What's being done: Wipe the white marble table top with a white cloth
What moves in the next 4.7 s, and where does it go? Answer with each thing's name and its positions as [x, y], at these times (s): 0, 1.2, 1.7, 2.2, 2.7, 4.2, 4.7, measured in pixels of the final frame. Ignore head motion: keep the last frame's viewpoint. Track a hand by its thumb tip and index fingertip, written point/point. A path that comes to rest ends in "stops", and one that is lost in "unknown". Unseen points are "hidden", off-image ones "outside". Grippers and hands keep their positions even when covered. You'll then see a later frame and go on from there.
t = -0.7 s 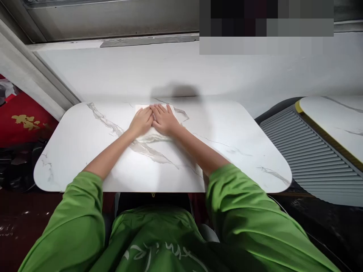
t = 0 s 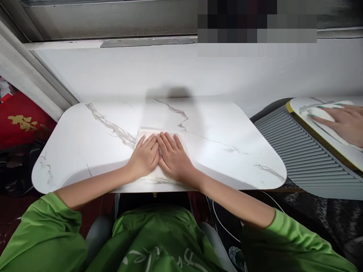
white folded cloth: [162, 155] [117, 171] [145, 115] [164, 149] [180, 135] [199, 113] [233, 154]
left hand: [158, 150]/[163, 140] [111, 169]/[117, 152] [143, 111]/[145, 104] [166, 146]/[165, 132] [180, 131]/[183, 118] [206, 107]/[206, 98] [248, 158]/[243, 139]
right hand: [158, 156]/[154, 135] [117, 169]/[104, 155] [147, 112]/[141, 102] [168, 145]/[160, 131] [182, 127]/[179, 115] [210, 104]/[200, 97] [249, 154]/[235, 137]

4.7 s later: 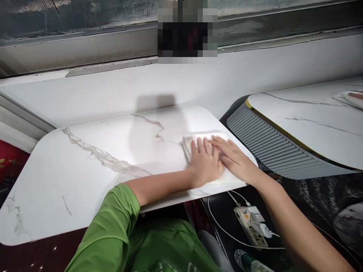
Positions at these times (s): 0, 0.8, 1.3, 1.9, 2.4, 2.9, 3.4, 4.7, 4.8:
white folded cloth: [209, 159] [183, 119] [194, 153] [164, 137] [155, 140] [142, 174] [126, 133] [103, 146] [109, 157]
left hand: [222, 161]/[214, 143] [189, 115]/[187, 107] [196, 154]/[195, 139] [164, 128]/[164, 120] [154, 133]/[155, 125] [140, 169]/[139, 153] [121, 130]/[124, 121] [99, 141]/[101, 133] [106, 152]/[105, 141]
right hand: [222, 157]/[207, 142] [189, 113]/[180, 107] [197, 150]/[189, 135] [167, 128]/[165, 119] [156, 134]/[155, 124] [142, 169]/[133, 150] [124, 129]/[122, 118] [100, 145]/[100, 133] [107, 157]/[104, 143]

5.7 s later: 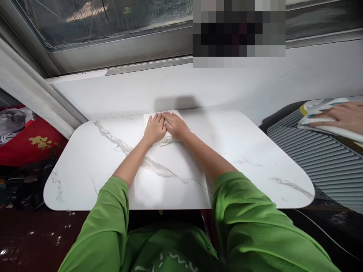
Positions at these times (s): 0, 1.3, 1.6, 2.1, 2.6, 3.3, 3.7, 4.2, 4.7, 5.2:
white folded cloth: [163, 128] [198, 130] [248, 170] [238, 132] [222, 131] [196, 152] [187, 127] [180, 187] [152, 128] [145, 155]
left hand: [164, 125]/[165, 115] [203, 128]/[203, 117] [260, 167]/[249, 146] [242, 130]/[242, 119] [229, 129]/[229, 117] [201, 149]/[201, 133] [188, 124]/[189, 115] [183, 189]/[186, 169] [150, 124]/[152, 117] [145, 152]/[148, 143]
right hand: [167, 123]/[160, 115] [207, 126]/[198, 117] [261, 162]/[243, 145] [245, 126]/[235, 116] [231, 128]/[222, 115] [204, 145]/[195, 133] [191, 122]/[185, 115] [184, 187]/[175, 166] [151, 126]/[150, 115] [144, 154]/[143, 139]

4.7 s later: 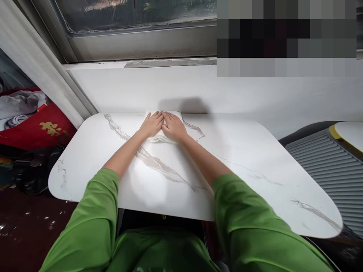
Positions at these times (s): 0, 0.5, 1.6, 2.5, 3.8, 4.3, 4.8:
white folded cloth: [163, 127] [154, 154] [138, 133] [170, 125] [199, 127] [203, 144] [235, 181]
left hand: [162, 123]/[164, 116] [155, 151]/[159, 142] [137, 129]/[140, 122] [171, 122]/[173, 113] [202, 122]/[204, 115] [209, 142]/[210, 130] [243, 181]/[243, 161]
right hand: [164, 125]/[163, 113] [154, 153]/[154, 137] [139, 133]/[138, 121] [174, 123]/[169, 112] [205, 122]/[198, 113] [212, 141]/[207, 128] [246, 178]/[236, 157]

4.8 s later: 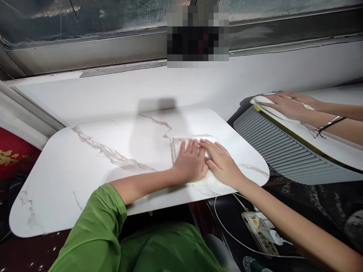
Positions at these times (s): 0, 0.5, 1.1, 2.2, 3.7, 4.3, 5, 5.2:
white folded cloth: [200, 163] [173, 121] [220, 153] [207, 129] [176, 163] [144, 139] [136, 169] [126, 202]
left hand: [205, 162]/[202, 145] [176, 116]/[177, 110] [233, 152]/[224, 136] [212, 126]/[210, 118] [183, 164]/[182, 146] [146, 136]/[145, 125] [136, 172]/[141, 157] [123, 204]/[133, 182]
right hand: [207, 158]/[196, 143] [179, 115]/[173, 109] [230, 149]/[217, 139] [214, 125]/[207, 117] [181, 159]/[175, 143] [147, 133]/[142, 126] [139, 172]/[132, 155] [133, 217]/[119, 184]

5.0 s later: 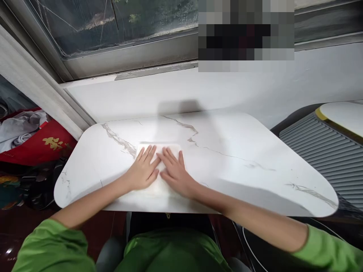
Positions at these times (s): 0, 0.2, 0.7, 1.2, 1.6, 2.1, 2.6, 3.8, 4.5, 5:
white folded cloth: [158, 168] [147, 196] [132, 135] [125, 156] [89, 185] [105, 131] [87, 162] [137, 144] [160, 143] [172, 136]
left hand: [158, 170]/[164, 156] [144, 198]/[155, 179] [130, 129]/[133, 123] [122, 150]/[127, 142] [87, 179]/[95, 165] [102, 125]/[107, 121] [86, 160]/[92, 149] [137, 141]/[139, 132] [164, 142]/[167, 130] [175, 135]/[177, 125]
right hand: [161, 171]/[155, 154] [153, 212]/[142, 178] [131, 131]/[129, 122] [122, 154]/[122, 142] [87, 188]/[87, 167] [103, 123]/[101, 120] [85, 159]/[84, 150] [138, 140]/[136, 132] [165, 138]/[161, 128] [176, 131]/[171, 124]

